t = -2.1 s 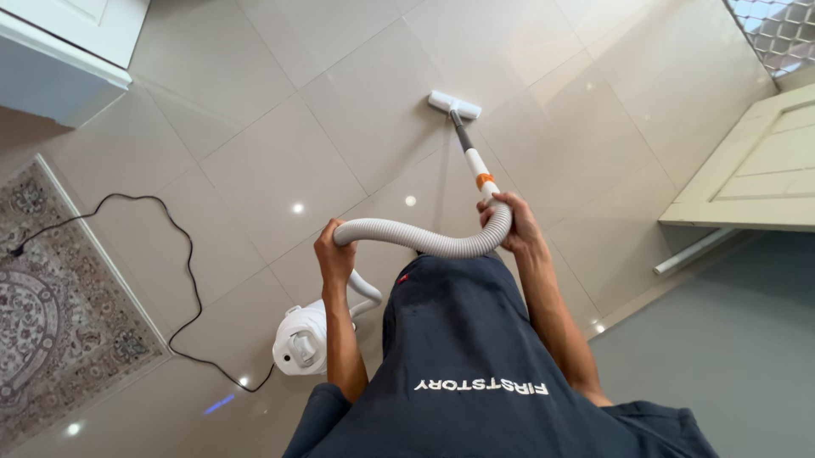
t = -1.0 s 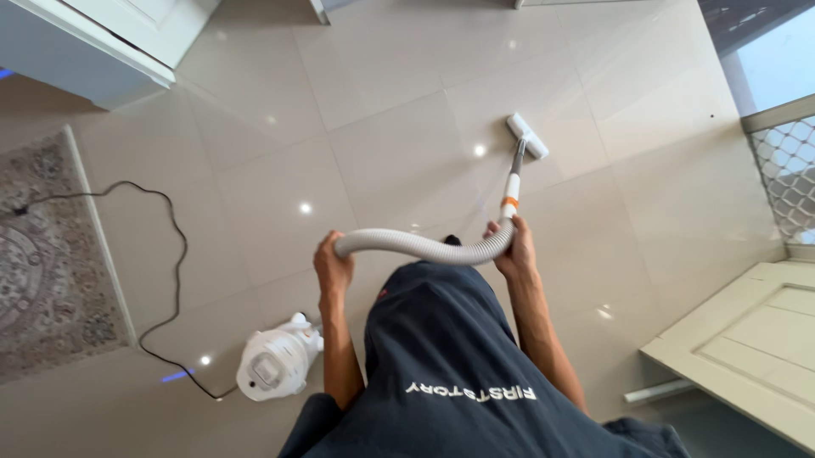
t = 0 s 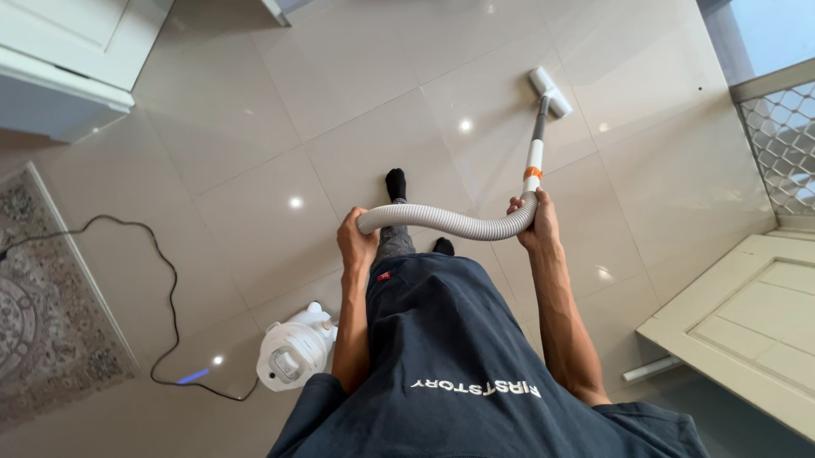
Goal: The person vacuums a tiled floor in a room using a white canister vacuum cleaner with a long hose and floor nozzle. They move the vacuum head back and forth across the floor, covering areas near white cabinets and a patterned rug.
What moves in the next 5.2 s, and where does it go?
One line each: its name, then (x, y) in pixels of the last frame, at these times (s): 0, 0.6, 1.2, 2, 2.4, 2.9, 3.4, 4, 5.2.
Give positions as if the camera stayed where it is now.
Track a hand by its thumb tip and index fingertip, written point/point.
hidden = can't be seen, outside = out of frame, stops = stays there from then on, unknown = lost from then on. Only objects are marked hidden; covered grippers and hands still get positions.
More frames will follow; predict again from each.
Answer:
white canister vacuum cleaner with hose and wand: (532, 173) (511, 118) (501, 82) (550, 2) outside outside outside outside outside
left hand: (376, 222)/(368, 217) (337, 116)/(332, 107) (333, 31)/(332, 15) outside outside outside outside outside outside
right hand: (539, 191)/(525, 193) (511, 144)/(500, 145) (499, 117)/(486, 120) (533, 31)/(518, 40) (539, 24)/(522, 31) outside outside outside/(540, 4) (548, 22)/(548, 49)

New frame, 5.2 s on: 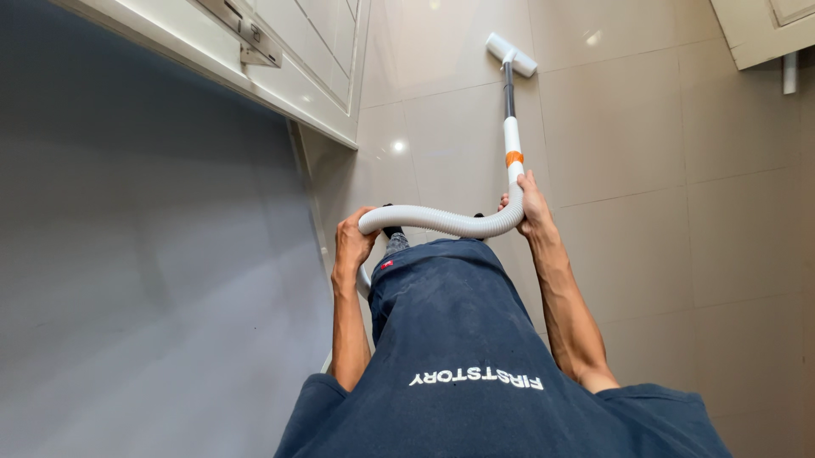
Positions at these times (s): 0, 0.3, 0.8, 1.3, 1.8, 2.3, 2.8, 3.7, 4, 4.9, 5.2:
white canister vacuum cleaner with hose and wand: (514, 159) (492, 160) (473, 169) (462, 173) (517, 161) (564, 165) (562, 161) (504, 168) (508, 162) (536, 180) (522, 171)
left hand: (380, 227)/(376, 210) (356, 227)/(353, 212) (340, 217)/(337, 202) (332, 213)/(328, 199) (379, 214)/(372, 199) (431, 212)/(425, 190) (431, 219)/(428, 199) (367, 217)/(365, 198) (371, 217)/(369, 199) (412, 225)/(415, 208) (400, 226)/(400, 208)
right hand: (522, 178)/(528, 172) (499, 181)/(505, 166) (482, 191)/(488, 177) (470, 196)/(455, 199) (518, 176)/(506, 182) (567, 178)/(552, 183) (562, 172)/(546, 179) (509, 184)/(497, 188) (512, 175)/(499, 179) (547, 197)/(535, 200) (529, 187)/(516, 193)

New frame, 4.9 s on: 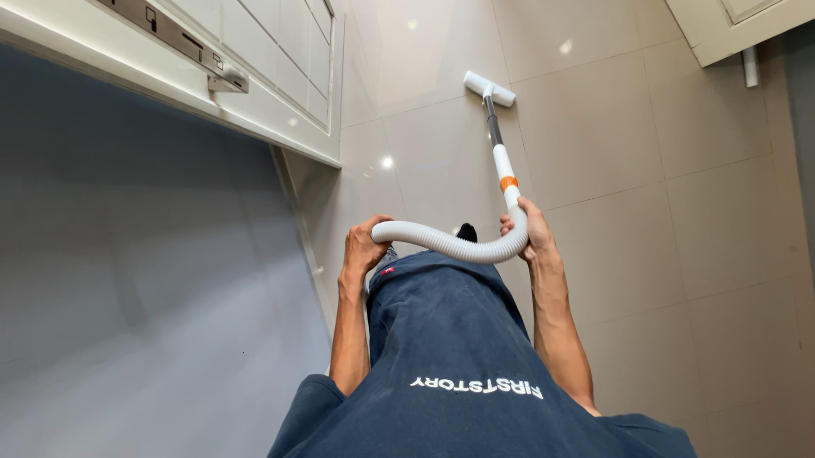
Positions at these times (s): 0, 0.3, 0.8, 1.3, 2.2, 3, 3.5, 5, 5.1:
white canister vacuum cleaner with hose and wand: (508, 183) (493, 176) (457, 163) (435, 170) (477, 162) (523, 138) (517, 135) (564, 162) (574, 159)
left hand: (390, 237)/(392, 219) (378, 238)/(377, 220) (340, 236)/(338, 218) (315, 232)/(316, 215) (355, 218)/(354, 200) (398, 200)/(399, 182) (393, 202)/(394, 185) (438, 192)/(439, 174) (445, 193)/(447, 174)
right hand: (522, 199)/(511, 203) (502, 191)/(492, 198) (468, 178)/(459, 188) (453, 187)/(440, 197) (494, 182)/(479, 188) (534, 158)/(532, 153) (527, 154)/(529, 146) (580, 183)/(570, 167) (585, 173)/(579, 156)

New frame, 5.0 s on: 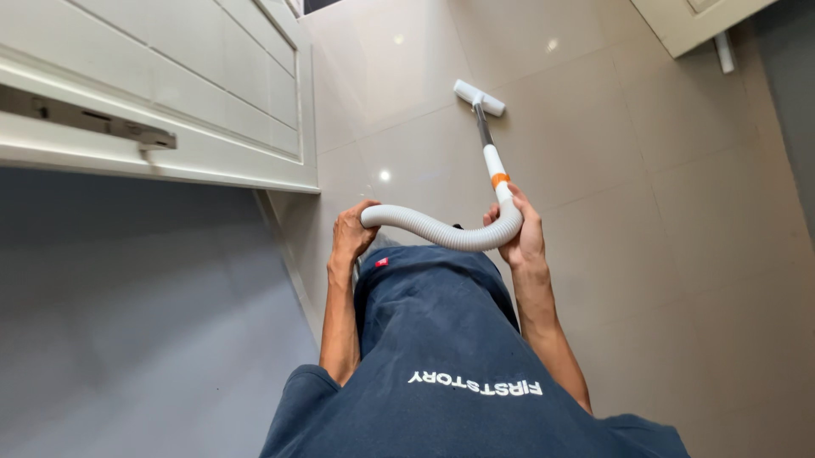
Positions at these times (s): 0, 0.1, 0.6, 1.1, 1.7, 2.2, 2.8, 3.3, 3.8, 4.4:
white canister vacuum cleaner with hose and wand: (499, 181) (510, 177) (548, 206) (607, 188) (646, 175) (706, 166) (740, 191) (758, 189) (786, 171) (810, 145)
left hand: (380, 220)/(379, 203) (386, 220)/(386, 202) (416, 211)/(420, 195) (475, 169)/(481, 154) (522, 139)/(529, 124) (584, 131)/(591, 115) (632, 181)/(645, 162) (644, 163)/(655, 149) (659, 134)/(668, 117) (688, 98)/(698, 79)
right hand: (517, 201)/(509, 185) (523, 190)/(519, 172) (548, 228)/(553, 220) (600, 214)/(603, 209) (633, 200)/(636, 196) (683, 196)/(682, 194) (703, 215)/(703, 208) (726, 213)/(715, 208) (749, 192)/(737, 189) (777, 172)/(750, 176)

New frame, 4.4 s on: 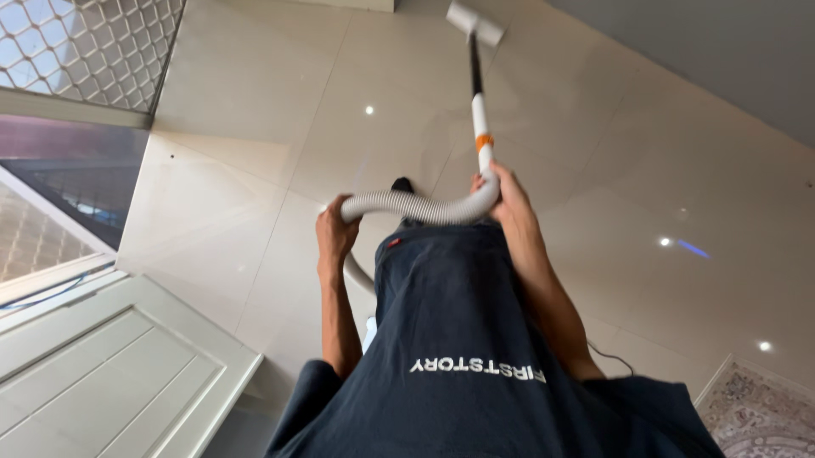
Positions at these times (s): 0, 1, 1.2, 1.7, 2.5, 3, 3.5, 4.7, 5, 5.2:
white canister vacuum cleaner with hose and wand: (484, 141) (515, 156) (535, 187) (596, 191) (625, 231) (656, 244) (665, 241) (721, 217) (727, 249) (741, 275)
left hand: (361, 211)/(353, 194) (389, 187)/(390, 167) (418, 209)/(421, 186) (460, 225)/(462, 205) (508, 255)/(520, 234) (531, 261)/(546, 239) (548, 257)/(555, 239) (613, 180)/(628, 168) (638, 207)/(655, 195) (662, 226)/(681, 213)
right hand: (491, 161)/(481, 170) (521, 163)/(509, 164) (544, 191)/(530, 187) (601, 202)/(579, 197) (619, 255)/(617, 243) (643, 267)/(645, 254) (635, 259)/(641, 252) (714, 235)/(699, 223) (704, 270)/(695, 258) (717, 291)/(705, 280)

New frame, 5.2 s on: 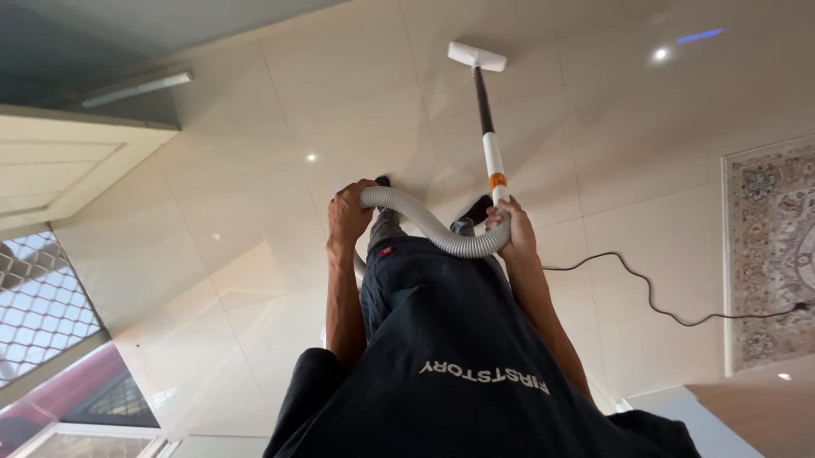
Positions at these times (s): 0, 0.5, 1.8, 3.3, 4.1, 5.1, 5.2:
white canister vacuum cleaner with hose and wand: (497, 181) (592, 184) (687, 107) outside outside outside outside
left hand: (374, 204)/(375, 185) (451, 210)/(456, 188) (550, 110)/(550, 94) outside outside outside outside
right hand: (502, 201)/(502, 190) (576, 199)/(574, 192) (677, 131)/(657, 133) (787, 37)/(755, 49) outside/(804, 56) outside outside

